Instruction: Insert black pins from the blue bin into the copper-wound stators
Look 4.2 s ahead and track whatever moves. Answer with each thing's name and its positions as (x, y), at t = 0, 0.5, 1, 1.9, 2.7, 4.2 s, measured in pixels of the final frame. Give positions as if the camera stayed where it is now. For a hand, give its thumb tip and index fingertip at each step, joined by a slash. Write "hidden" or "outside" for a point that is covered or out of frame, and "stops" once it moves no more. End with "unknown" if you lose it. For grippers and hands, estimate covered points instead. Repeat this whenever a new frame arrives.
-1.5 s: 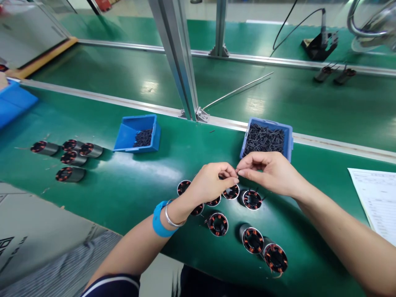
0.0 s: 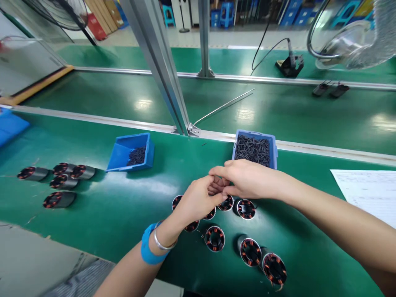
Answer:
copper-wound stator: (225, 202) (225, 202) (225, 202) (225, 202) (225, 200) (199, 115)
left hand: (227, 195)/(226, 189) (222, 186)/(222, 188) (226, 185)/(221, 189) (222, 190)/(224, 192) (229, 213)/(223, 186) unknown
right hand: (225, 191)/(213, 179) (245, 152)/(243, 155) (243, 153)/(245, 157) (228, 184)/(224, 180) (235, 187)/(228, 182) (271, 261)/(253, 208)

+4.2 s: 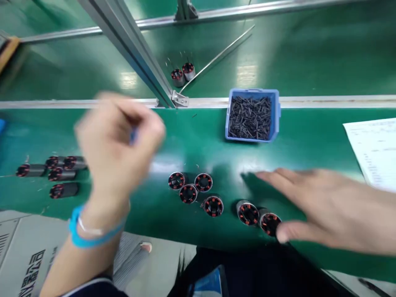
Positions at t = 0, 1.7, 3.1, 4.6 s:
copper-wound stator: (248, 214) (235, 181) (229, 188) (229, 188)
copper-wound stator: (270, 224) (248, 181) (258, 182) (258, 182)
right hand: (266, 223)/(250, 177) (232, 174)/(239, 178) (241, 163)/(240, 170) (242, 168)/(235, 167)

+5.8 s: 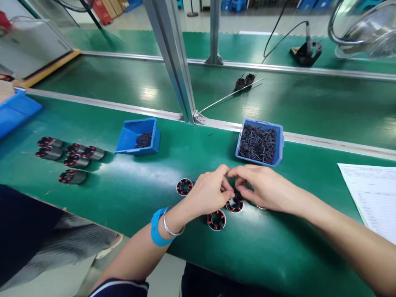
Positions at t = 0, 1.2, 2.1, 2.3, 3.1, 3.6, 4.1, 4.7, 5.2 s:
copper-wound stator: (234, 202) (235, 200) (234, 200) (236, 189) stops
copper-wound stator: (261, 200) (261, 200) (261, 200) (261, 200) (256, 210) (256, 218) (252, 216) (248, 216) (251, 220)
left hand: (230, 193)/(231, 184) (234, 189)/(237, 190) (234, 200)/(229, 187) (237, 207)/(235, 182) (259, 221)/(259, 193) (265, 233)/(254, 211) (258, 234)/(255, 206) (251, 235)/(240, 207) (254, 227)/(241, 215)
right hand: (240, 187)/(229, 183) (259, 146)/(257, 147) (238, 186)/(230, 189) (244, 181)/(238, 180) (261, 204)/(260, 206) (267, 210)/(261, 218) (243, 193)/(236, 183) (248, 208)/(244, 211) (248, 189)/(249, 188)

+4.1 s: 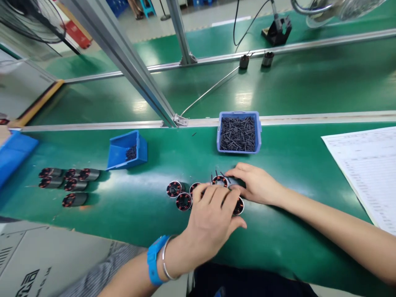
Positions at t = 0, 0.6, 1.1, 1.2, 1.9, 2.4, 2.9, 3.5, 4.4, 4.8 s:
black pin: hidden (237, 181) (237, 179) (238, 180) (248, 190) (247, 193) (245, 198) (246, 198) hidden hidden
left hand: (247, 221)/(239, 195) (242, 223)/(229, 199) (245, 215)/(231, 206) (247, 215)/(235, 201) (247, 204)/(243, 201) (246, 204)/(243, 201) (247, 204)/(240, 200) (240, 199)/(242, 199) (242, 202)/(240, 200) (232, 202)/(231, 204)
right hand: (232, 185)/(225, 177) (235, 199)/(234, 202) (237, 180)/(238, 179) (238, 180)/(240, 182) (251, 192)/(250, 187) (249, 193)/(246, 191) (236, 141)/(232, 133) (235, 156)/(237, 158) (241, 194)/(238, 190) (228, 195)/(224, 197)

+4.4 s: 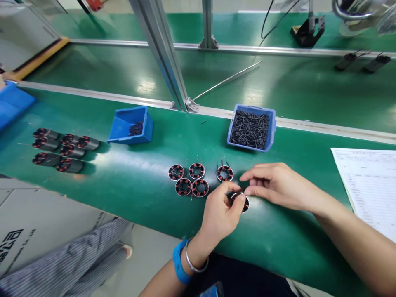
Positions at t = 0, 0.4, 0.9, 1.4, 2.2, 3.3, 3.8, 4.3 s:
copper-wound stator: (225, 173) (225, 173) (225, 173) (225, 173) (225, 173) (225, 173) (221, 176) (199, 76)
copper-wound stator: (240, 201) (239, 203) (237, 204) (239, 203) (244, 200) (242, 197) (232, 191) (197, 63)
left hand: (242, 196)/(240, 194) (232, 194)/(230, 196) (231, 193)/(230, 198) (243, 213)/(233, 204) (244, 210)/(238, 189) (237, 204)/(227, 190) (204, 223)/(203, 221) (173, 207)/(165, 206)
right hand: (245, 187)/(242, 184) (233, 186)/(228, 187) (233, 191)/(228, 188) (232, 191)/(224, 188) (238, 186)/(228, 180) (245, 192)/(233, 179) (239, 181)/(230, 182) (198, 68)/(210, 76)

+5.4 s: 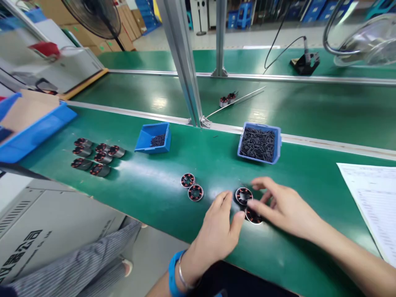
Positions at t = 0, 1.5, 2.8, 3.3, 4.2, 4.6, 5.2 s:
left hand: (240, 213)/(236, 195) (246, 202)/(246, 189) (251, 187)/(252, 187) (253, 197)/(250, 186) (245, 185)/(246, 183) (245, 185)/(245, 184) (248, 189)/(246, 185)
right hand: (249, 201)/(244, 189) (254, 178)/(254, 182) (255, 180)/(253, 182) (250, 184)/(252, 187) (249, 172)/(250, 169) (248, 176)/(247, 177) (247, 181)/(242, 176)

